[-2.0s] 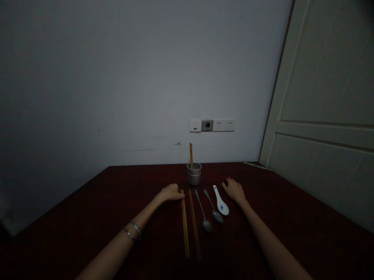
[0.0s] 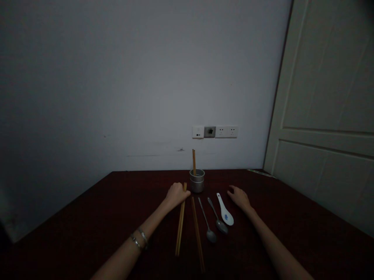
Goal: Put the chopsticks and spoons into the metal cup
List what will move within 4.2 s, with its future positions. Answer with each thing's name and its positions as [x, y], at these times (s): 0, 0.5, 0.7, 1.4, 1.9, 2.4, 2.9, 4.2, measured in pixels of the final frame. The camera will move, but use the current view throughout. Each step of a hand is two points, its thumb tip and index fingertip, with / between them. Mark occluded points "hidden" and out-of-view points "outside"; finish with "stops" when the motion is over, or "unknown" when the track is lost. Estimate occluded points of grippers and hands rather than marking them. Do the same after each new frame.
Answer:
pair of light bamboo chopsticks: [181, 219] [188, 195] [189, 196] [192, 194] [192, 195] [192, 194] [192, 191] [195, 190]
left hand: [187, 192]/[183, 194] [192, 170]/[188, 172] [193, 171]/[190, 173] [195, 169]/[191, 173] [195, 169]/[196, 169] [195, 168]/[195, 169] [197, 168]/[198, 167] [198, 172]/[201, 170]
right hand: [229, 190]/[229, 186] [201, 184]/[197, 178] [191, 193]/[189, 189] [188, 189]/[187, 188] [189, 191]/[187, 188] [189, 190]/[188, 188] [201, 160]/[199, 153] [195, 165]/[193, 161]

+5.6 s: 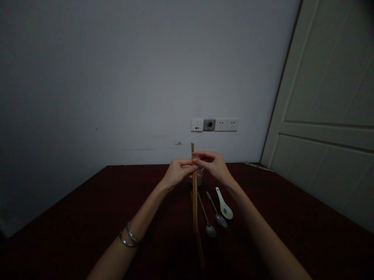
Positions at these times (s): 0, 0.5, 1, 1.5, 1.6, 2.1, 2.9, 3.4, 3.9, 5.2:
pair of light bamboo chopsticks: [195, 193] [194, 192] [193, 191] [194, 190] [193, 190] [194, 189] [203, 150] [198, 147] [198, 157] [196, 160]
left hand: [199, 168]/[201, 166] [199, 167]/[201, 167] [199, 166]/[200, 167] [199, 167]/[200, 167] [200, 167]/[201, 167] [199, 166]/[199, 165] [174, 160]/[170, 159] [164, 171]/[163, 173] stops
right hand: [195, 161]/[192, 155] [207, 168]/[204, 166] [192, 188]/[189, 186] [192, 186]/[191, 186] [192, 186]/[191, 187] [191, 185]/[191, 185] [201, 151]/[200, 152] [196, 144]/[197, 145] [196, 155]/[197, 156] [195, 161]/[195, 161]

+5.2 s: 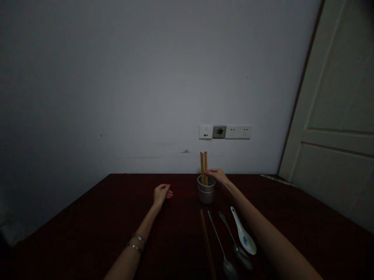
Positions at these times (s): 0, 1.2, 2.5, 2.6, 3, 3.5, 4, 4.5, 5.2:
pair of dark brown chopsticks: [207, 246] [207, 246] [205, 250] [205, 251] [205, 250] [205, 251] [204, 251] [200, 231] [202, 201]
left hand: [170, 185]/[170, 186] [170, 186]/[171, 189] [208, 227]/[202, 222] [207, 226]/[202, 222] [208, 228]/[203, 223] [210, 231]/[203, 224] [209, 230]/[204, 224] [206, 208]/[200, 206] [206, 180]/[201, 181]
right hand: [205, 173]/[205, 173] [245, 191]/[242, 191] [245, 193]/[242, 192] [244, 193]/[242, 192] [244, 193]/[242, 192] [244, 194]/[242, 192] [244, 194]/[241, 193] [244, 189]/[242, 188] [207, 205]/[199, 197]

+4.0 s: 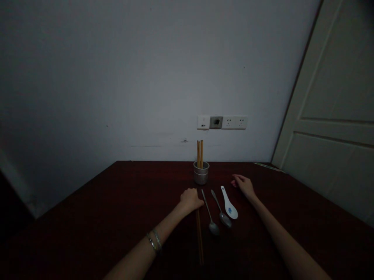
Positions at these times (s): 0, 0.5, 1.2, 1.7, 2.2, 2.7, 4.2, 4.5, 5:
pair of dark brown chopsticks: [199, 225] [195, 208] [198, 182] [198, 182] [199, 177] [199, 175] [198, 180] [199, 188] [198, 191]
left hand: [201, 203]/[197, 199] [198, 185]/[194, 184] [198, 160]/[194, 162] [199, 160]/[195, 162] [203, 157]/[202, 153] [204, 161]/[205, 161] [204, 160]/[207, 159] [205, 161]/[207, 159] [204, 161]/[205, 161]
right hand: [234, 176]/[232, 176] [234, 172]/[233, 172] [196, 177]/[191, 173] [194, 174]/[191, 176] [196, 177]/[191, 177] [194, 179]/[190, 179] [201, 153]/[198, 147] stops

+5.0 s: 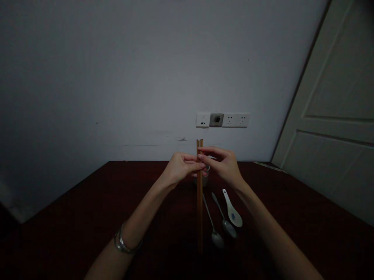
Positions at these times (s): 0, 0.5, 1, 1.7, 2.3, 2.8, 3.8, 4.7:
pair of dark brown chopsticks: [200, 199] [198, 187] [198, 186] [197, 186] [196, 187] [193, 185] [192, 185] [215, 130]
left hand: [207, 165]/[208, 165] [205, 164]/[207, 162] [205, 165]/[207, 163] [204, 164]/[207, 164] [204, 166]/[207, 164] [200, 160]/[201, 160] [198, 158]/[198, 158] [174, 157]/[174, 160]
right hand: [201, 157]/[198, 151] [201, 156]/[198, 148] [202, 157]/[199, 152] [202, 156]/[200, 151] [201, 157]/[198, 153] [205, 176]/[197, 168] [189, 178]/[188, 178] [214, 125]/[213, 127]

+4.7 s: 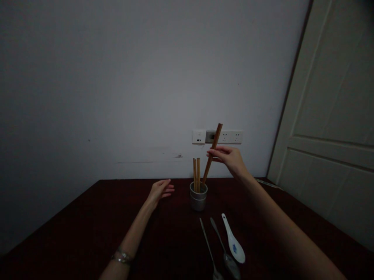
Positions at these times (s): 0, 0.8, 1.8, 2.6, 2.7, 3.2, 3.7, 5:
pair of dark brown chopsticks: [212, 154] [204, 171] [202, 178] stops
left hand: [171, 180]/[171, 183] [159, 189]/[159, 192] [159, 189]/[159, 192] [160, 189]/[160, 192] [161, 189]/[160, 192] [161, 189]/[161, 193] [153, 189]/[155, 190] [208, 258]/[211, 256]
right hand: [211, 152]/[210, 152] [202, 169]/[203, 169] [199, 177]/[200, 177] [199, 179]/[200, 177] [198, 179]/[199, 178] [219, 185]/[217, 188] [227, 205]/[225, 200] [228, 205]/[226, 202]

